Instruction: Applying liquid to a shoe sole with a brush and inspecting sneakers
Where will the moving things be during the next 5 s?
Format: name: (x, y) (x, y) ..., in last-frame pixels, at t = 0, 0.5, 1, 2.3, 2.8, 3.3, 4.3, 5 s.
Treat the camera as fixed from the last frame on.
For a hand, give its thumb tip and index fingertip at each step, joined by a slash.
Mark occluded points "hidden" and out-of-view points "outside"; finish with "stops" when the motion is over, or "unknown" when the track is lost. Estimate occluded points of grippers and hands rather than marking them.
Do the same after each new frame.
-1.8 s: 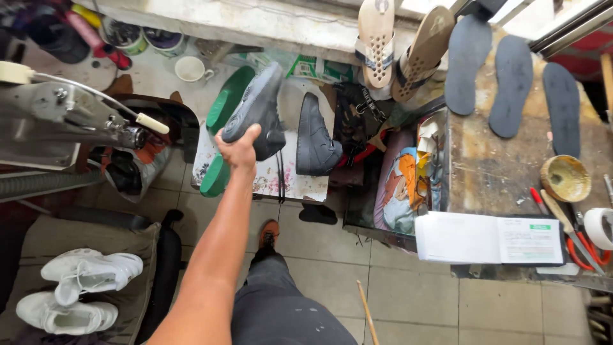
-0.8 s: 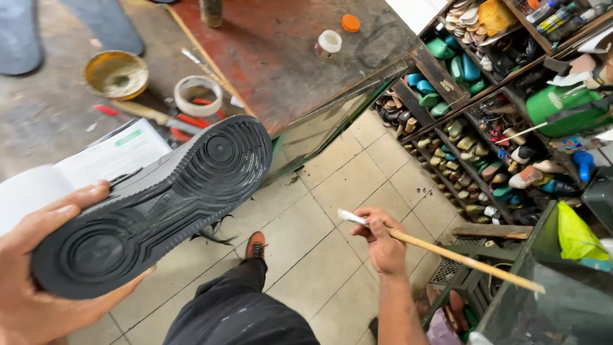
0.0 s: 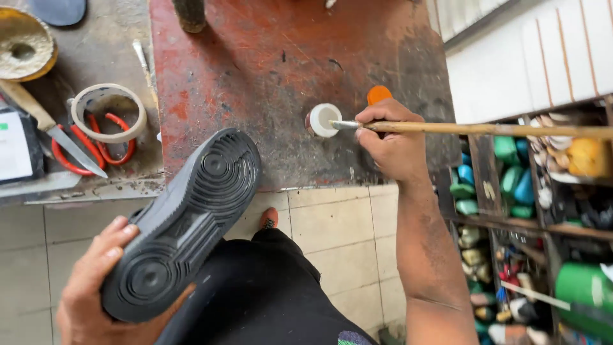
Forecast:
black high-top sneaker: (184, 224) (234, 232) (220, 251) (224, 239) stops
long wooden-handled brush: (469, 128) (436, 71) (442, 99) (346, 126) (367, 107) (335, 173) (374, 126) (363, 86)
left hand: (195, 284)/(113, 254) (260, 295)/(209, 269) (223, 311)/(188, 274) (232, 305)/(198, 260) (228, 303)/(195, 261) (229, 304)/(196, 259) (222, 303)/(189, 259) (222, 307)/(187, 259)
right hand: (360, 129)/(360, 122) (345, 115)/(344, 113) (366, 110)/(376, 98) (253, 163)/(271, 151) (276, 131)/(296, 123) (243, 206)/(253, 188) (288, 151)/(302, 149) (276, 148)/(289, 134)

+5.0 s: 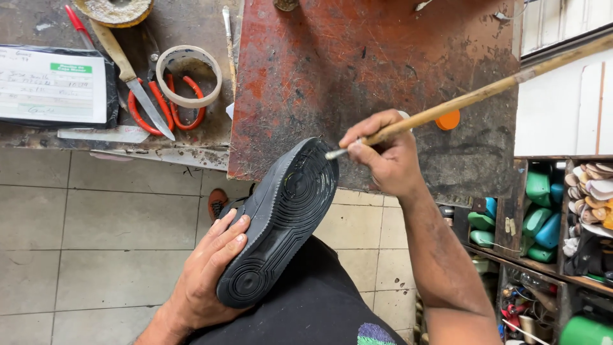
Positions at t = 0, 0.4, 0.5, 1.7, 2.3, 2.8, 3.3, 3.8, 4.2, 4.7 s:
long wooden-handled brush: (465, 101) (466, 203) (464, 175) (428, 161) (412, 169) (437, 164) (453, 141) (461, 113) (467, 200) (546, 143)
right hand: (349, 145)/(368, 133) (348, 210)/(368, 204) (349, 200)/(372, 191) (305, 183)/(326, 176) (306, 184)/(324, 182) (333, 164)/(354, 165) (345, 147)/(364, 146) (337, 135)/(354, 131) (367, 188)/(382, 187) (441, 134)/(445, 131)

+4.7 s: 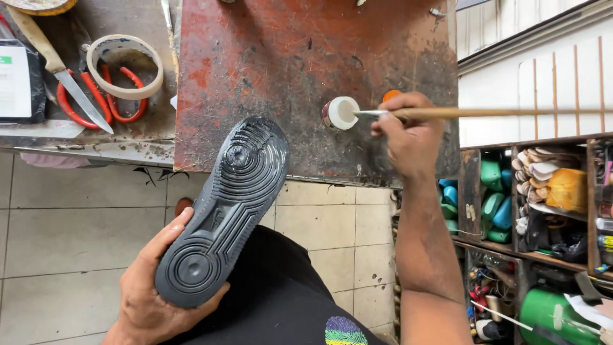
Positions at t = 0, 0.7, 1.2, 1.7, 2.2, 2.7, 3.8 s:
black high-top sneaker: (224, 213) (231, 213) (229, 202) stops
long wooden-handled brush: (469, 113) (431, 113) (371, 174) (349, 115) (332, 112) (352, 255) (404, 165)
left hand: (226, 283)/(177, 222) (237, 293)/(190, 219) (235, 278)/(197, 215) (239, 277)/(202, 219) (242, 273)/(205, 218) (242, 273)/(205, 217) (231, 277)/(194, 226)
right hand: (382, 114)/(384, 109) (384, 110)/(391, 99) (288, 212)/(297, 193) (254, 148)/(269, 139) (246, 180)/(261, 168) (226, 261)/(246, 256) (300, 162)/(308, 166)

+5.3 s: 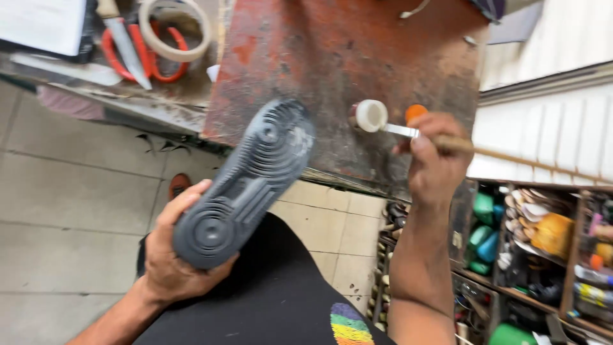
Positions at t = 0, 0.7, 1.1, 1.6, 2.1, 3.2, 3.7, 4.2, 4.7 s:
black high-top sneaker: (245, 184) (264, 190) (272, 186) (264, 185) (267, 187) (268, 188) (270, 187) (270, 186) (272, 191)
long wooden-handled brush: (479, 151) (499, 110) (452, 159) (422, 225) (442, 181) (445, 175) (439, 158) (451, 216) (510, 103)
left hand: (232, 255)/(194, 194) (252, 242)/(222, 209) (268, 237)/(238, 210) (252, 238)/(227, 209) (251, 237)/(229, 208) (259, 238)/(232, 209) (258, 239)/(233, 208) (260, 239)/(233, 208) (256, 236)/(231, 214)
right hand: (416, 137)/(419, 136) (406, 107)/(413, 107) (418, 139)/(415, 141) (294, 226)/(310, 213) (335, 153)/(346, 156) (312, 147)/(324, 162) (333, 139)/(344, 147) (309, 234)/(322, 232) (388, 112)/(392, 107)

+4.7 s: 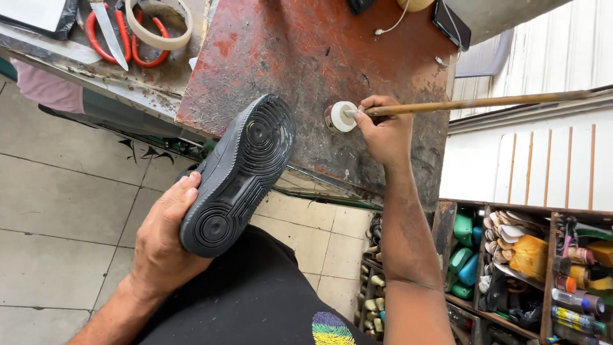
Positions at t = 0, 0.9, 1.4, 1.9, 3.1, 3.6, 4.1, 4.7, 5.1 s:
black high-top sneaker: (238, 174) (238, 168) (234, 169) (236, 166) (230, 175) (234, 164) (232, 168) (221, 165) (225, 162)
long wooden-handled brush: (465, 104) (359, 202) (351, 221) (345, 220) (378, 90) (350, 256) (348, 163) (481, 124) (459, 114)
left hand: (219, 221)/(192, 192) (230, 224)/(197, 187) (230, 224)/(198, 187) (233, 220)/(203, 182) (224, 225)/(192, 183) (227, 216)/(199, 174) (226, 219)/(198, 177) (214, 217)/(173, 178) (226, 211)/(169, 169)
right hand: (357, 113)/(361, 108) (267, 225)/(281, 207) (230, 221)/(243, 211) (223, 222)/(238, 213) (263, 106)/(279, 109) (220, 242)/(241, 252) (241, 162)/(267, 156) (381, 99)/(384, 91) (355, 114)/(362, 108)

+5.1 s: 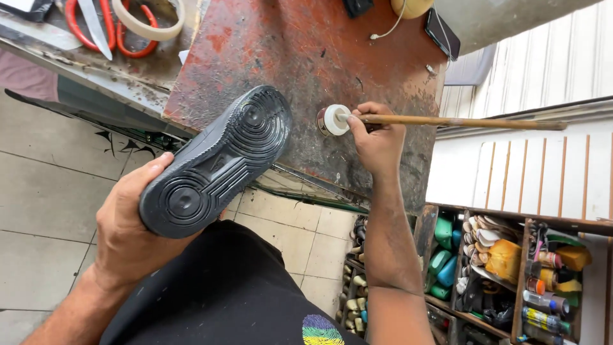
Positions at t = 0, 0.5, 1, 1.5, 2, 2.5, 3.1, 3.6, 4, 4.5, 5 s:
black high-top sneaker: (216, 161) (219, 161) (210, 158) (210, 163) (217, 167) (218, 169) (223, 166) (228, 165) (231, 172) (229, 166) (226, 165)
long wooden-handled brush: (450, 122) (439, 130) (310, 171) (323, 182) (357, 236) outside (332, 326) (319, 273) (355, 191) (374, 220) (378, 259)
left hand: (215, 211)/(156, 166) (199, 209)/(160, 171) (212, 204)/(166, 165) (208, 203)/(171, 166) (210, 209)/(175, 170) (197, 216)/(177, 183) (197, 212)/(177, 181) (207, 223)/(181, 182) (210, 219)/(185, 188) (206, 222)/(184, 176) (197, 216)/(183, 170)
right hand: (349, 116)/(356, 112) (366, 114)/(374, 121) (205, 225)/(214, 208) (217, 219)/(224, 224) (241, 245)/(260, 247) (187, 329)/(200, 329) (198, 260)/(212, 263) (181, 274)/(199, 273) (252, 171)/(269, 183) (265, 192)/(279, 206) (261, 198)/(268, 210)

